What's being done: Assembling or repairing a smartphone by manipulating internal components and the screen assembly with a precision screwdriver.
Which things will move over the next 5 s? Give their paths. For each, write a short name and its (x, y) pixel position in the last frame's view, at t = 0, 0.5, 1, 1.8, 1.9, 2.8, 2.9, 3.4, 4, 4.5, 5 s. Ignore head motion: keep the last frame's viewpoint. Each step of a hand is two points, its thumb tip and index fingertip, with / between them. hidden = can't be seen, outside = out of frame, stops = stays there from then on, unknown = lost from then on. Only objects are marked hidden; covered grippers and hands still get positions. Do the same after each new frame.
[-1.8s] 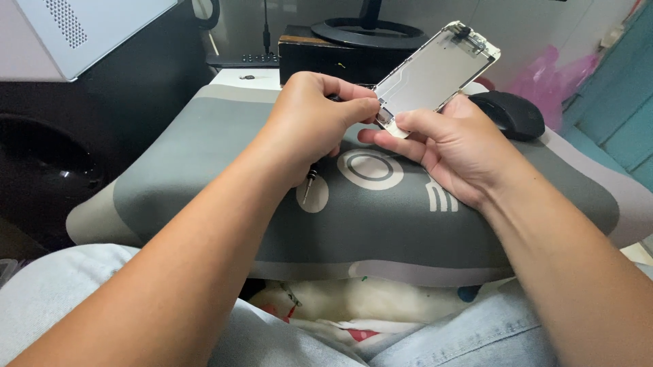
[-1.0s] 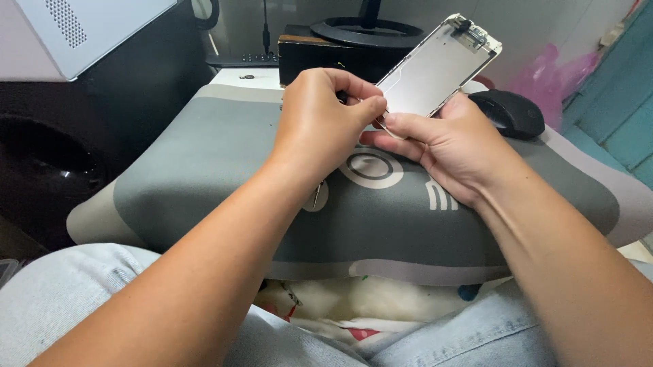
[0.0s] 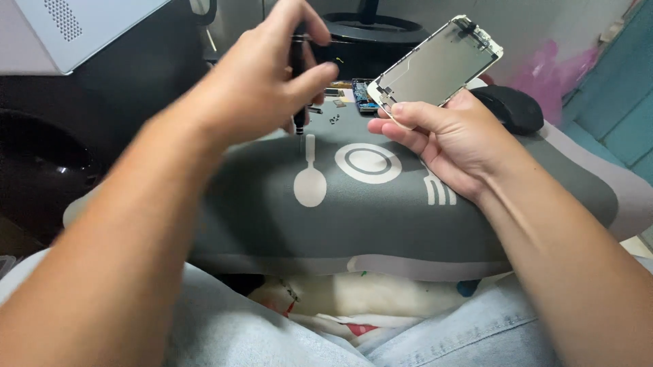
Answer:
black precision screwdriver: (299, 90) (243, 61) (264, 82) (261, 87) (261, 88) (288, 96) (289, 96) (291, 92) (293, 97) (310, 50) (339, 64)
left hand: (332, 73)/(320, 47) (249, 48)/(215, 21) (273, 72)/(252, 35) (268, 77)/(247, 43) (268, 77)/(247, 41) (301, 90)/(272, 47) (300, 89)/(271, 48) (300, 82)/(274, 48) (306, 86)/(281, 55) (315, 32)/(281, 16) (350, 57)/(327, 33)
right hand: (392, 109)/(406, 111) (390, 110)/(402, 114) (390, 111)/(402, 108) (389, 112)/(397, 117) (390, 110)/(401, 123) (391, 110)/(429, 106) (393, 109)/(433, 105) (391, 109)/(426, 110) (393, 108)/(435, 104) (389, 110)/(423, 107) (381, 115)/(402, 97)

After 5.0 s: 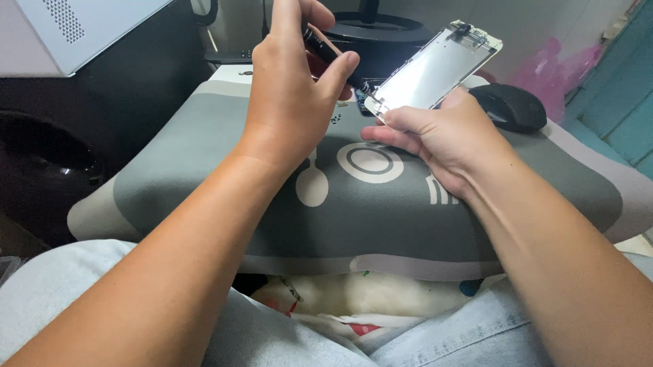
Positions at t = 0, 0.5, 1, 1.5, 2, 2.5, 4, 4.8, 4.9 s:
black precision screwdriver: (340, 63) (345, 66) (360, 79) (358, 83) (354, 81) (328, 68) (343, 67) (325, 76) (325, 77)
left hand: (351, 56)/(327, 32) (359, 63)/(338, 34) (363, 72)/(337, 50) (356, 76)/(335, 53) (354, 75)/(331, 52) (329, 63)/(313, 35) (353, 72)/(327, 35) (322, 50)/(298, 53) (323, 52)/(298, 54)
right hand: (382, 114)/(403, 96) (382, 115)/(400, 102) (385, 113)/(389, 95) (385, 111)/(386, 90) (385, 114)/(388, 91) (386, 113)/(402, 96) (384, 117)/(396, 102) (384, 112)/(390, 98) (384, 111)/(391, 98)

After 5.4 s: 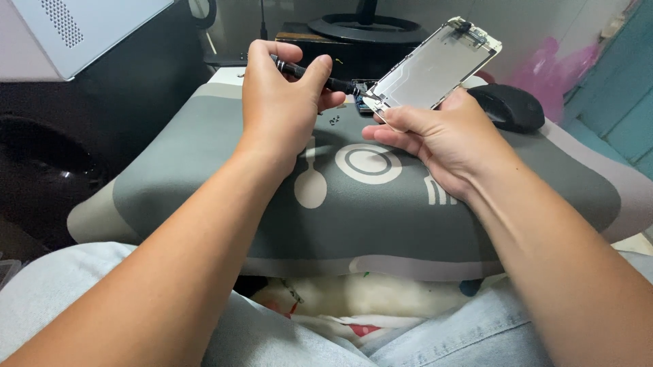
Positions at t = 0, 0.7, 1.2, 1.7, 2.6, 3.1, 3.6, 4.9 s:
white smartphone screen assembly: (433, 71) (432, 72) (430, 72) (425, 72) (427, 70) (423, 73) (419, 72) (420, 89)
black precision screwdriver: (324, 80) (324, 81) (338, 69) (353, 71) (345, 66) (353, 65) (349, 69) (267, 84)
left hand: (323, 58)/(299, 58) (325, 57)/(299, 57) (350, 53)/(324, 38) (351, 52)/(361, 39) (344, 62)/(372, 31) (353, 55)/(380, 32) (346, 60)/(376, 28) (244, 57)/(255, 44)
right hand: (383, 114)/(393, 104) (382, 113)/(395, 103) (381, 114)/(404, 98) (377, 119)/(388, 96) (378, 120)/(386, 95) (380, 121)/(388, 93) (379, 123)/(388, 89) (417, 102)/(468, 48)

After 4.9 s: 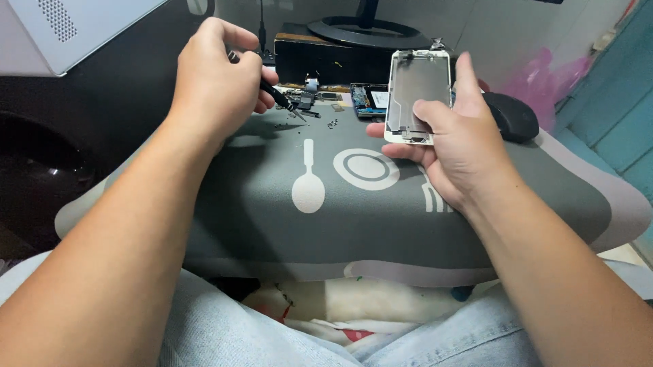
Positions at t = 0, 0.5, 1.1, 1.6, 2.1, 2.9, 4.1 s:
white smartphone screen assembly: (418, 97) (413, 101) (404, 105) (404, 105) (399, 102) (397, 102) (418, 94)
black precision screwdriver: (265, 87) (252, 80) (261, 89) (258, 93) (297, 76) (311, 86) (339, 70)
left hand: (243, 59)/(254, 46) (226, 50)/(236, 35) (239, 58)/(248, 40) (236, 56)/(242, 40) (276, 42)/(282, 40) (294, 53)/(298, 51) (319, 17)/(318, 12)
right hand: (416, 110)/(467, 59) (402, 98)/(396, 86) (378, 107)/(374, 101) (376, 110)/(373, 102) (365, 116)/(362, 103) (366, 115)/(365, 113) (426, 96)/(405, 73)

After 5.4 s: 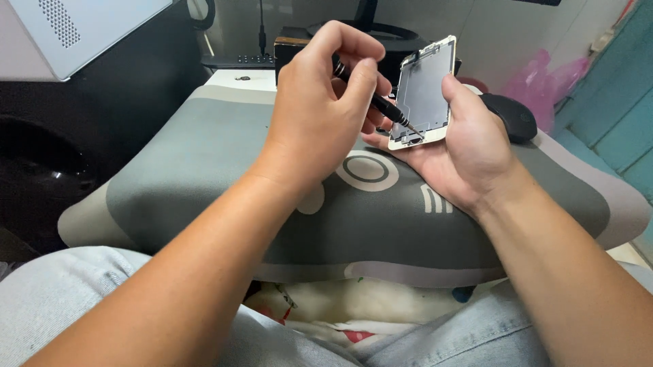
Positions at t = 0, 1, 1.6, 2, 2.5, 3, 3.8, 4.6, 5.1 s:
left hand: (369, 66)/(378, 63) (373, 71)/(390, 70) (358, 104)/(383, 94) (365, 104)/(382, 91) (367, 96)/(386, 97) (371, 80)/(384, 95) (366, 97)/(394, 81) (373, 83)/(380, 88) (367, 89)/(388, 82)
right hand: (438, 76)/(389, 72) (440, 78)/(390, 76) (446, 78)/(410, 85) (445, 78)/(404, 84) (441, 79)/(402, 84) (442, 79)/(405, 85) (443, 78)/(401, 79) (446, 78)/(408, 81) (451, 75)/(410, 75)

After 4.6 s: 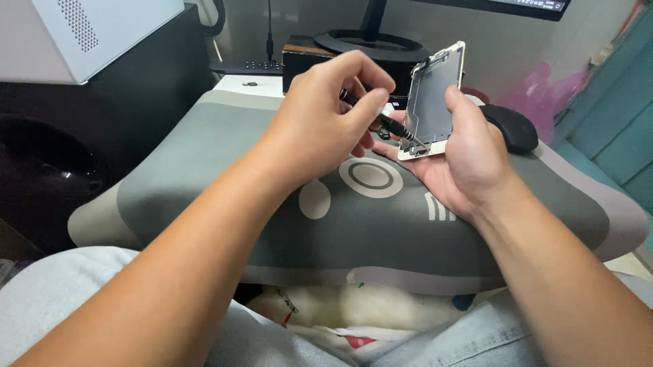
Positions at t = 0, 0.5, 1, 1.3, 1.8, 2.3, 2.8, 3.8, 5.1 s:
white smartphone screen assembly: (433, 102) (432, 103) (434, 100) (432, 108) (432, 119) (434, 125) (432, 125) (424, 130) (424, 130)
black precision screwdriver: (382, 118) (382, 120) (366, 102) (352, 90) (327, 70) (297, 57) (295, 57) (267, 47) hidden
left hand: (380, 94)/(387, 99) (374, 100)/(394, 93) (347, 79)/(372, 61) (333, 69)/(353, 47) (302, 50)/(319, 28) (265, 38)/(280, 19) (264, 38)/(278, 18) (238, 33)/(248, 15) (246, 108)/(256, 92)
right hand: (450, 90)/(414, 92) (456, 87)/(415, 86) (462, 84)/(412, 89) (432, 117)/(420, 87) (462, 96)/(411, 94) (450, 101)/(416, 97) (456, 99)/(410, 98) (453, 98)/(393, 93) (447, 95)/(397, 92)

